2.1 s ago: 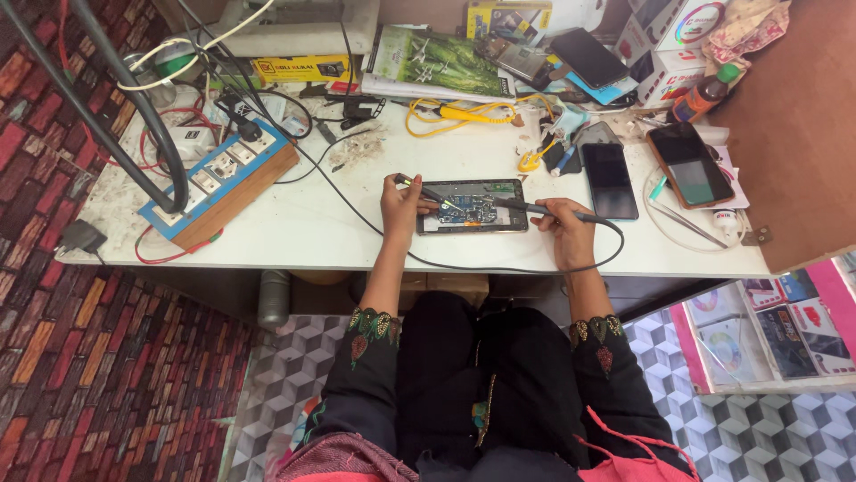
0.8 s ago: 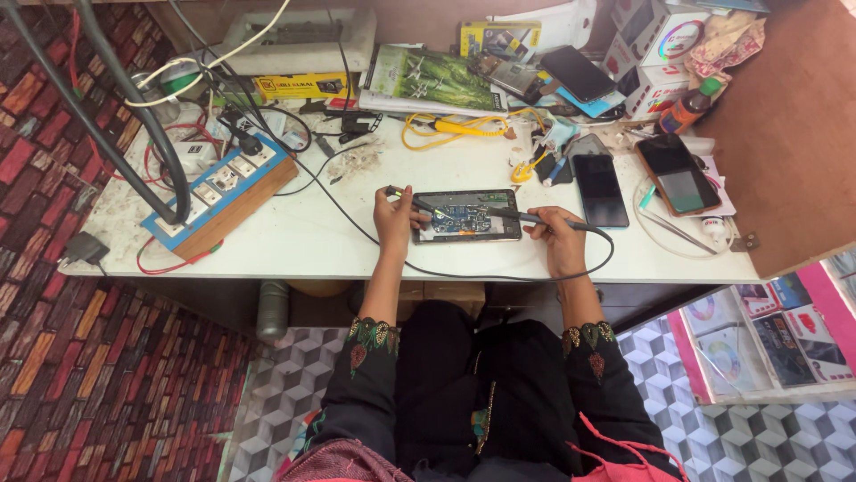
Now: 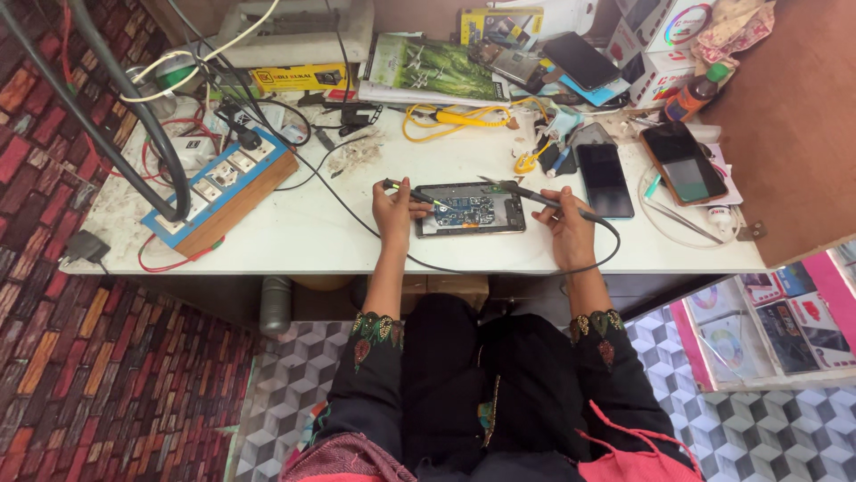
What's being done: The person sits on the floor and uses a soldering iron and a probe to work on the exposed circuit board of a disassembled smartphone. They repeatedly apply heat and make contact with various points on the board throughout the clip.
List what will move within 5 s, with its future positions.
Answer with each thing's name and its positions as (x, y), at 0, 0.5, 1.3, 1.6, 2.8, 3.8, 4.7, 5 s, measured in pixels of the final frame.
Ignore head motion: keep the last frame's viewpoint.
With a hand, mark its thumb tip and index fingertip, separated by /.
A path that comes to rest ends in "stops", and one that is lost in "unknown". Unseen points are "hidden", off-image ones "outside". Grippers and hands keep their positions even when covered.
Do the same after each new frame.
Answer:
black corded soldering iron: (542, 199) (540, 201) (534, 215) stops
right hand: (567, 189)/(542, 195) (556, 200)/(544, 198) (542, 208)/(531, 211) stops

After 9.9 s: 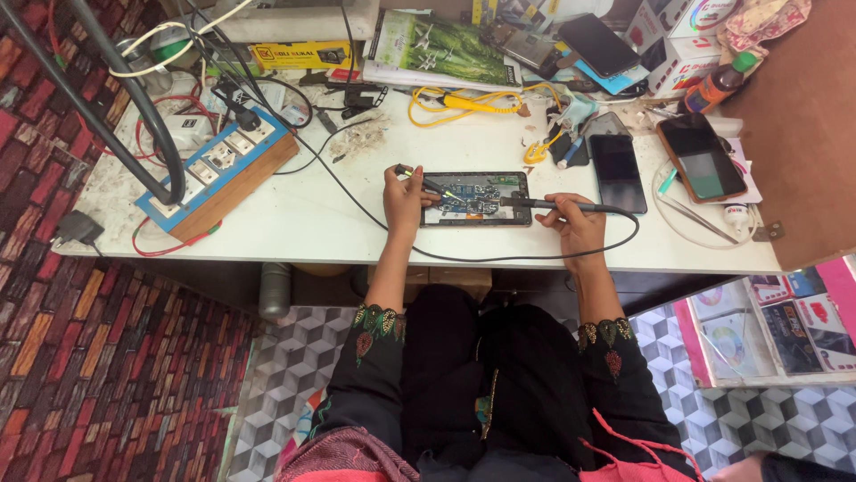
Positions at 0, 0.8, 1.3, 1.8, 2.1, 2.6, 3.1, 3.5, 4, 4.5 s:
right hand: (561, 198)/(549, 199) (550, 200)/(541, 201) (557, 196)/(544, 199) (553, 195)/(541, 189) (550, 201)/(538, 196) (544, 204)/(532, 200) stops

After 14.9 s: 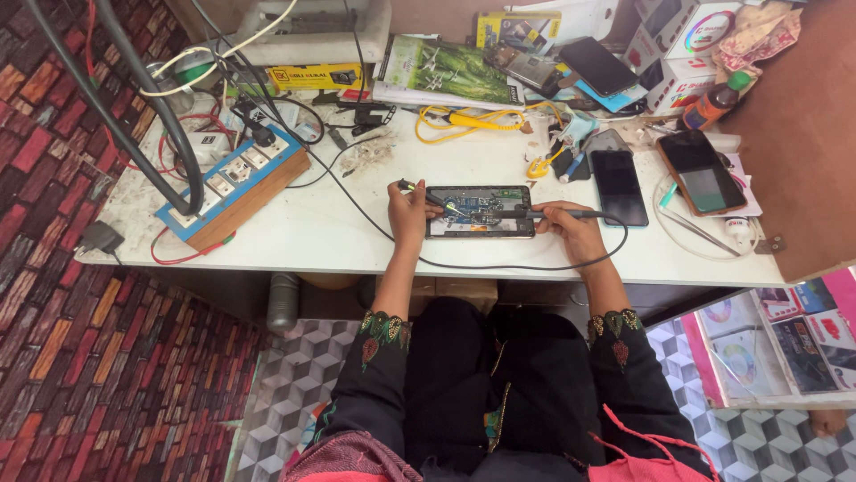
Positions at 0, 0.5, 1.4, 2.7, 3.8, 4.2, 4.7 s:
black and green tweezers-like probe: (432, 198) (432, 198) (431, 200) (429, 200) (419, 193) (444, 209) (446, 211)
left hand: (421, 184)/(414, 186) (422, 184)/(413, 187) (420, 184)/(413, 188) (420, 183)/(411, 189) (410, 188)/(400, 195) (438, 212)/(439, 210) (440, 214)/(442, 214)
right hand: (549, 211)/(537, 210) (549, 212)/(536, 210) (544, 211)/(533, 210) (544, 213)/(533, 211) (565, 200)/(550, 200) (560, 203)/(547, 200) (552, 210)/(541, 202)

